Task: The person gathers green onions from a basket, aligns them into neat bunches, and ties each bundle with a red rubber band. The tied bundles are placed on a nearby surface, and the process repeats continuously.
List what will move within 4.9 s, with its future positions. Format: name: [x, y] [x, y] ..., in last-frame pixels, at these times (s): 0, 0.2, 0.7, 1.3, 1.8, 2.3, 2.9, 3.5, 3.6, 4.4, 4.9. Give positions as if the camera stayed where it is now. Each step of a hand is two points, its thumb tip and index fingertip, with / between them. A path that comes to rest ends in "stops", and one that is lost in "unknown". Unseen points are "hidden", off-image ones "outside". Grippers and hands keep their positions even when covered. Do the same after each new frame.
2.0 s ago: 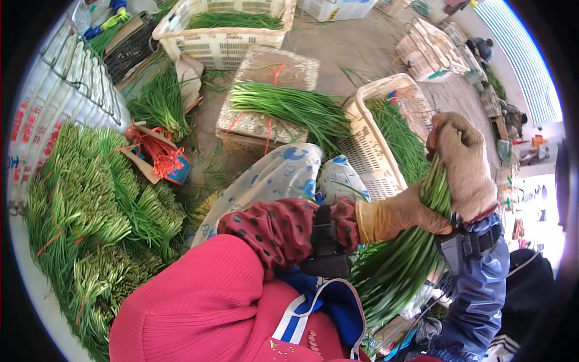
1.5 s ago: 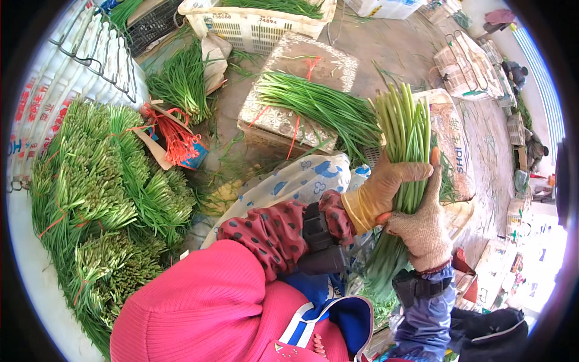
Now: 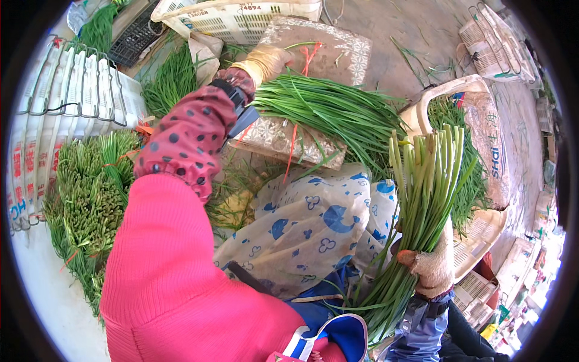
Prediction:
trimmed bunch of green onions: [418, 237] [423, 237] [436, 217] [415, 66] [326, 101] [320, 108] [340, 105] [357, 118] stops
left hand: [283, 65]/[290, 62] [318, 160]/[331, 162] [344, 147]/[344, 141] [296, 186]/[301, 179] [303, 177]/[308, 170] [317, 127]/[329, 83] [299, 118]/[327, 73] [278, 122]/[305, 74] [277, 121]/[303, 73] [265, 126]/[295, 74] [264, 125]/[293, 72]
right hand: [400, 257]/[412, 214] [406, 249]/[417, 208] [416, 226]/[425, 191] [409, 84]/[391, 16] [313, 108]/[300, 65] [333, 112]/[325, 77] [363, 157]/[365, 160] [461, 181]/[459, 175] [453, 170]/[449, 160] [445, 120]/[444, 119] [417, 126]/[424, 114]

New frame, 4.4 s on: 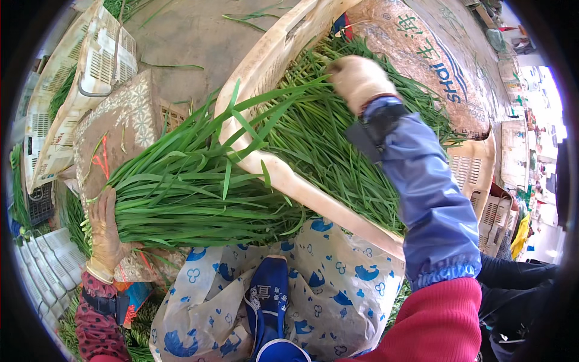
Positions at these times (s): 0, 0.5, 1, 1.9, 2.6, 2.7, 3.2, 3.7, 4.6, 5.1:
leafy bunch of green onions: hidden hidden [347, 130] [389, 126] [389, 127] [389, 126] [372, 126] [385, 118] [479, 157] [448, 300]
left hand: [136, 246]/[110, 190] [135, 246]/[107, 190] [134, 234]/[107, 187] [301, 215]/[273, 67] [352, 117]/[351, 79] [360, 109]/[352, 86] [342, 102]/[339, 105] [383, 89]/[376, 76] [300, 128]/[318, 102] outside/[407, 345]
right hand: [334, 74]/[335, 71] [301, 107]/[304, 83] [302, 110]/[303, 107] [361, 102]/[374, 66] [372, 99]/[385, 70] [368, 100]/[383, 69] [338, 121]/[367, 72] [355, 94]/[373, 72] [467, 182]/[482, 165] [466, 317]/[482, 311]

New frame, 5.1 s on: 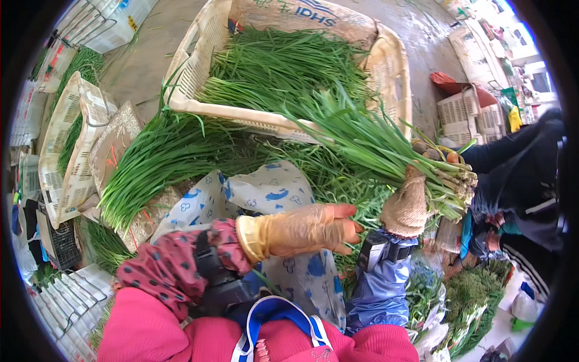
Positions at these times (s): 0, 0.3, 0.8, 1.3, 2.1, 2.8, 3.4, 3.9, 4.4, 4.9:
leafy bunch of green onions: [380, 152] [388, 239] [386, 224] [454, 239] [440, 220] [396, 324] [368, 268] [308, 275] [280, 254] [292, 264]
left hand: [352, 231]/[363, 215] [355, 193]/[394, 198] [409, 222]/[416, 192] [420, 256]/[439, 233] [381, 232]/[394, 181] [401, 264]/[418, 266] [338, 310]/[347, 291] [260, 326]/[279, 308] [237, 316]/[247, 300] [246, 318]/[254, 301]
right hand: [417, 160]/[445, 154] [442, 287]/[452, 256] [420, 270]/[426, 248] [440, 268]/[452, 246] [433, 211]/[441, 198] [388, 308]/[400, 311] [389, 314]/[344, 281] [398, 216]/[389, 210] [404, 251]/[402, 242] [397, 237]/[397, 233]

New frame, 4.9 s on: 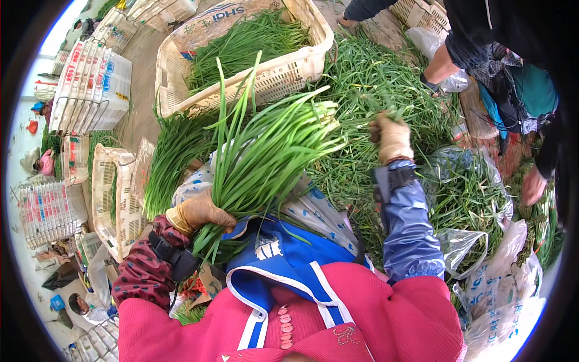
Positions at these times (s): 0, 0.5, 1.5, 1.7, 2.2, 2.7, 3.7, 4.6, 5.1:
leafy bunch of green onions: [258, 163] [271, 172] [261, 167] [264, 169] [268, 163] [270, 162] [266, 170] [269, 172] [265, 161]
left hand: [234, 226]/[242, 211] [236, 222]/[251, 198] [226, 193]/[252, 169] [228, 195]/[250, 174] [228, 194]/[242, 168] [231, 191]/[242, 170] [229, 190]/[251, 174] [224, 192]/[245, 178] [227, 196]/[232, 169]
right hand: [374, 113]/[374, 111] [339, 142]/[315, 114] [337, 141]/[337, 133] [385, 122]/[386, 119] [341, 133]/[344, 115] [354, 94]/[351, 90] [303, 129]/[280, 109] [302, 112]/[302, 111] [322, 118]/[308, 79]

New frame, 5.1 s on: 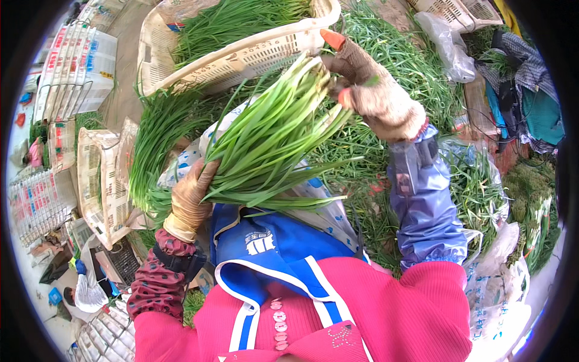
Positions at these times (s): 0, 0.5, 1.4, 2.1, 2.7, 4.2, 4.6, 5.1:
leafy bunch of green onions: [258, 145] [261, 153] [261, 160] [255, 158] [253, 156] [246, 147] [229, 139] [228, 128]
left hand: [216, 184]/[220, 156] [217, 188]/[224, 156] [214, 185]/[231, 158] [207, 183]/[232, 156] [209, 193]/[220, 163] [209, 201]/[215, 179] [201, 223]/[215, 198] [208, 218]/[222, 188]
right hand: [330, 103]/[314, 54] [339, 130]/[333, 75] [328, 133]/[325, 115] [295, 132]/[299, 127] [384, 72]/[391, 72] [370, 32]/[351, 32] [343, 84]/[344, 59] [351, 41]/[349, 41]

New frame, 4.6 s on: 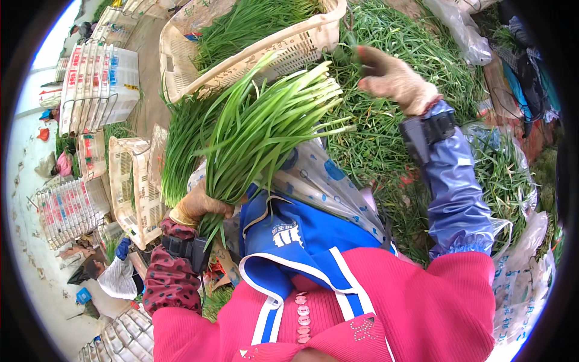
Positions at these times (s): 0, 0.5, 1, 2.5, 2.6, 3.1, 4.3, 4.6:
leafy bunch of green onions: [253, 136] [250, 125] [244, 126] [183, 23] [186, 17] [193, 34] [239, 103] [237, 127]
left hand: [229, 215]/[242, 192] [235, 210]/[248, 182] [227, 203]/[246, 176] [166, 134]/[188, 127] [167, 139]/[196, 118] [178, 169]/[202, 137] [211, 200]/[224, 175] [211, 209]/[225, 185]
right hand: [355, 73]/[354, 50] [357, 31]/[356, 31] [365, 31]/[365, 26] [291, 46]/[275, 55] [294, 26]/[270, 37] [276, 2]/outside [326, 57]/[300, 3] [313, 72]/[297, 18]

